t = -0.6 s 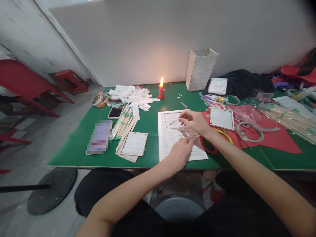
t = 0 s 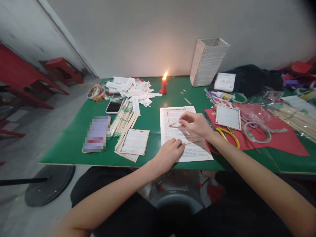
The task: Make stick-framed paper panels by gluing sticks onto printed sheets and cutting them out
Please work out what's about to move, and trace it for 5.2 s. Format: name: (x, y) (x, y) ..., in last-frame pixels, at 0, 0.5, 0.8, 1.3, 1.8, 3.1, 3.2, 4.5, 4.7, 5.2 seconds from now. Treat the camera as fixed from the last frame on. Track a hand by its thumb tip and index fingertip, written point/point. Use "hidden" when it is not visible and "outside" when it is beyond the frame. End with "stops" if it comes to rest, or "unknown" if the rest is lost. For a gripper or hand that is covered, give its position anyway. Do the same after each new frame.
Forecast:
translucent hot glue stick: (175, 123) (174, 124) (175, 125) (174, 125) (176, 124) (185, 123) (186, 123) (191, 123) (194, 121) (191, 119)
right hand: (180, 121)/(181, 123) (179, 121)/(181, 124) (179, 121)/(181, 124) (180, 122)/(180, 124) (182, 122)/(181, 125) (191, 121)/(187, 126) (192, 122)/(188, 126) (200, 121)/(193, 126) (201, 117)/(195, 122) (198, 114)/(193, 119)

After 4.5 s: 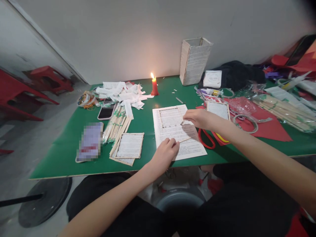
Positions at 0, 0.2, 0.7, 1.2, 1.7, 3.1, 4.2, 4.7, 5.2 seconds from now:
translucent hot glue stick: (184, 121) (185, 119) (183, 118) (182, 113) (173, 123) (177, 119) (177, 121) (181, 118) (179, 121)
thin wooden stick: (181, 142) (181, 142) (181, 142) (181, 142) (181, 142) (173, 127) stops
left hand: (174, 149)/(178, 145) (174, 149)/(178, 146) (174, 148)/(177, 145) (175, 149)/(178, 146) (174, 149)/(178, 145) (180, 144)/(176, 133) (180, 143)/(174, 130) stops
right hand: (192, 119)/(185, 124) (192, 115)/(187, 120) (188, 113)/(184, 117) (187, 109)/(182, 113) (178, 119)/(175, 124) (186, 119)/(184, 121) (185, 120)/(184, 122) (190, 118)/(188, 119) (187, 121)/(185, 122)

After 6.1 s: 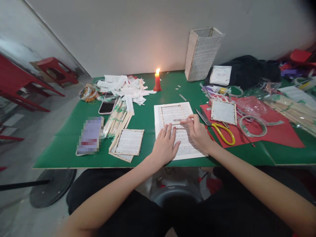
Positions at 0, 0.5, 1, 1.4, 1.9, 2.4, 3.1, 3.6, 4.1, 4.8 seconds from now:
translucent hot glue stick: (180, 120) (178, 121) (179, 121) (198, 116) (199, 116) (197, 116) (196, 117) (197, 118) (202, 114) (195, 116)
small bunch of wooden sticks: hidden hidden hidden hidden hidden (130, 121) (134, 117) (138, 115) (176, 124) (175, 134)
left hand: (180, 142)/(175, 128) (180, 142)/(175, 129) (180, 140)/(175, 129) (152, 123)/(155, 117) (124, 124)/(128, 125) (126, 123)/(129, 119) (131, 122)/(134, 119) (134, 121)/(137, 119) (162, 126)/(166, 126) (170, 134)/(173, 134)
right hand: (188, 120)/(186, 121) (186, 119)/(185, 122) (187, 118)/(186, 121) (210, 117)/(205, 119) (212, 115)/(206, 120) (209, 115)/(203, 120) (207, 115)/(203, 121) (209, 115)/(204, 121) (212, 112)/(207, 118) (201, 116)/(198, 123)

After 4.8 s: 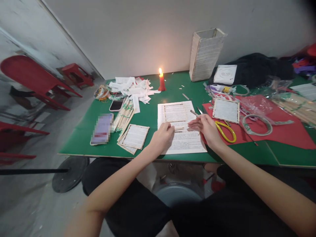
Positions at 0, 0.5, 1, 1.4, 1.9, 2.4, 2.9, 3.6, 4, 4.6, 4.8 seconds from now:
translucent hot glue stick: (195, 113) (195, 113) (195, 113) (196, 113) (198, 112) (208, 105) (214, 101) (213, 102) (215, 100) (222, 97) (222, 98)
thin wooden stick: hidden (138, 139) (141, 140) (142, 140) (178, 137) stops
left hand: (170, 130)/(174, 130) (143, 136)/(143, 133) (147, 137)/(147, 133) (147, 137)/(148, 133) (177, 134)/(179, 135) (171, 130)/(172, 129) (146, 136)/(142, 136) (148, 138)/(144, 137) (174, 134)/(174, 137) (202, 123)/(205, 125) (204, 122)/(207, 124)
right hand: (200, 113)/(198, 120) (200, 114)/(198, 120) (200, 115)/(198, 120) (200, 115)/(198, 120) (202, 114)/(200, 118) (212, 108)/(209, 113) (216, 107)/(214, 110) (215, 107)/(213, 111) (217, 105)/(216, 110) (223, 102)/(222, 108) (224, 100)/(222, 107)

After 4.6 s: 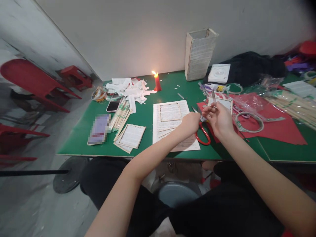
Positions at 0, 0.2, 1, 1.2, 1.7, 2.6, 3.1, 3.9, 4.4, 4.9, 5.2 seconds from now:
translucent hot glue stick: (213, 96) (213, 97) (207, 100) (207, 100) (208, 99) (186, 113) (187, 109) (156, 70) stops
thin wooden stick: (167, 134) (167, 134) (167, 134) (167, 134) (167, 134) (167, 134) (167, 134) (158, 134) (160, 135) (162, 136) (163, 136)
left hand: (196, 121)/(199, 124) (198, 121)/(201, 122) (141, 135)/(137, 138) (141, 134)/(138, 137) (169, 131)/(168, 133) (151, 130)/(151, 125) (163, 130)/(165, 131) (167, 144)/(169, 143) stops
right hand: (215, 101)/(213, 106) (215, 99)/(213, 106) (208, 104)/(207, 109) (208, 103)/(207, 109) (210, 105)/(208, 108) (188, 117)/(189, 119) (192, 110)/(191, 115) (161, 69)/(161, 69) stops

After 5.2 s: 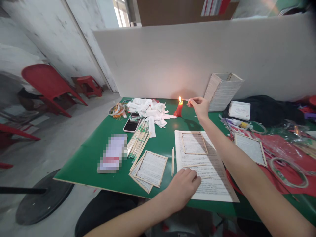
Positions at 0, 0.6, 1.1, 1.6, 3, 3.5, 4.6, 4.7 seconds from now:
translucent hot glue stick: (186, 101) (185, 100) (186, 100) (187, 100) (216, 117) (224, 141) (195, 155) (195, 155)
left hand: (195, 186)/(197, 184) (195, 186)/(197, 184) (195, 186)/(197, 184) (195, 186)/(197, 185) (197, 188)/(203, 188) (202, 183)/(202, 171) (210, 191)/(203, 170) (210, 191)/(203, 170)
right hand: (190, 99)/(190, 100) (189, 100)/(190, 100) (190, 100)/(190, 101) (190, 99)/(191, 100) (223, 119)/(224, 119) (232, 144)/(231, 143) (202, 155)/(200, 157) (202, 155)/(200, 157)

